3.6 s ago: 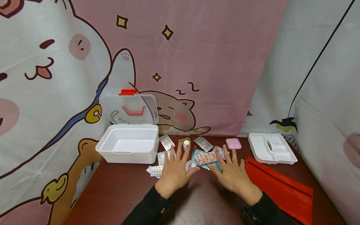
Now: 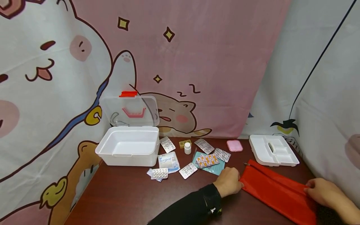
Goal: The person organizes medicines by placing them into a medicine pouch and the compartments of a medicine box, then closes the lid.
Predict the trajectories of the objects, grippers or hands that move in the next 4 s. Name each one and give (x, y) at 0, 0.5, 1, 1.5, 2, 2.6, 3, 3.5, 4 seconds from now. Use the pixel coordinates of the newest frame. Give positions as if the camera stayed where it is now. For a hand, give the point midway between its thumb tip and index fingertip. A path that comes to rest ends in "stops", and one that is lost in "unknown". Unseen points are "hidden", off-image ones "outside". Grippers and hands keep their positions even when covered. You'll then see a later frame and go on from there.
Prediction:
red zippered medicine pouch: (278, 193) (264, 185) (250, 174) (248, 178) (245, 177) (240, 174) (238, 174) (236, 173) (234, 173)
left hand: (242, 186) (228, 172) (219, 161) (215, 160) (212, 159) (224, 159) (232, 167) (232, 173) (228, 173)

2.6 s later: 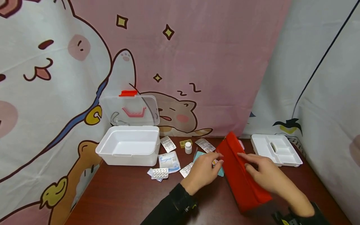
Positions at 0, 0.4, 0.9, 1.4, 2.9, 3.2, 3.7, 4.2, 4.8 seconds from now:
red zippered medicine pouch: (241, 174) (239, 175) (236, 174) stops
blister pack of small white tablets: (186, 170) (186, 170) (186, 170) (186, 170) (186, 170) (186, 170) (195, 167) hidden hidden
left hand: (225, 159) (233, 168) (234, 173) (229, 173) (210, 158) (195, 157) (194, 170) (193, 169) (191, 164)
right hand: (244, 161) (239, 162) (235, 163) (236, 163) (248, 160) stops

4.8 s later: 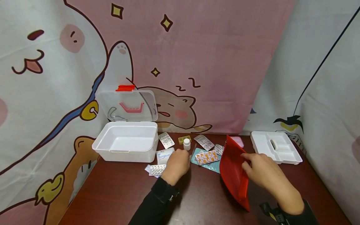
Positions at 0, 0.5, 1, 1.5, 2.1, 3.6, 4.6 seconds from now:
red zippered medicine pouch: (234, 171) (234, 172) (234, 172) (234, 171) (238, 172) (238, 172) (242, 172)
blister pack of small white tablets: hidden (193, 155) (205, 154) (214, 156) (230, 168) (246, 182) (246, 182)
left hand: (190, 161) (198, 152) (207, 150) (213, 150) (231, 161) (231, 159) (209, 158)
right hand: (246, 160) (245, 160) (246, 160) (246, 159) (246, 159) (247, 159) (253, 159)

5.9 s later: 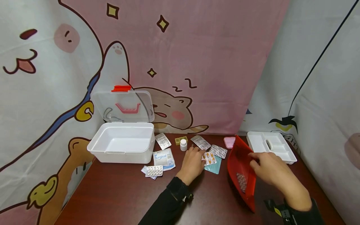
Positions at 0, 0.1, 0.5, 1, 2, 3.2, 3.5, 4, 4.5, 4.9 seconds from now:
blister pack of orange capsules: (209, 159) (209, 159) (212, 156) (221, 151) (236, 163) (240, 168) (240, 169) stops
left hand: (207, 157) (207, 156) (211, 155) (219, 149) (238, 156) (239, 168) (240, 169) (243, 165) (233, 150) (223, 147)

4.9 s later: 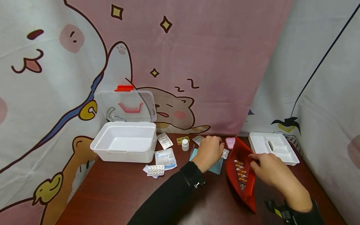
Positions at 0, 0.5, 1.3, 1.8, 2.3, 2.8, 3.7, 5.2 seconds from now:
blister pack of dark red capsules: (224, 154) (224, 154) (226, 154) (226, 148) (226, 143) (228, 139) (237, 155) (242, 166)
left hand: (224, 147) (225, 151) (225, 155) (226, 154) (227, 147) (229, 143) (237, 159) (241, 157)

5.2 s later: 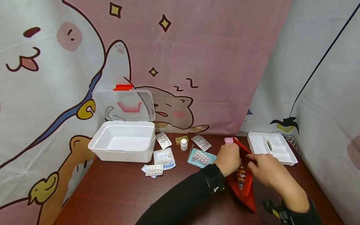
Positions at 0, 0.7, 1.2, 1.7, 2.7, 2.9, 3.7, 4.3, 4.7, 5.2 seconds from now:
silver blister pack of round pills: (201, 158) (201, 158) (201, 158) (203, 159) (205, 159) (205, 160) (205, 164) (214, 154) (223, 150) (228, 158)
left hand: (240, 157) (244, 157) (237, 152) (217, 150) (206, 159) (206, 160) (206, 160) (213, 154) (222, 151) (230, 156)

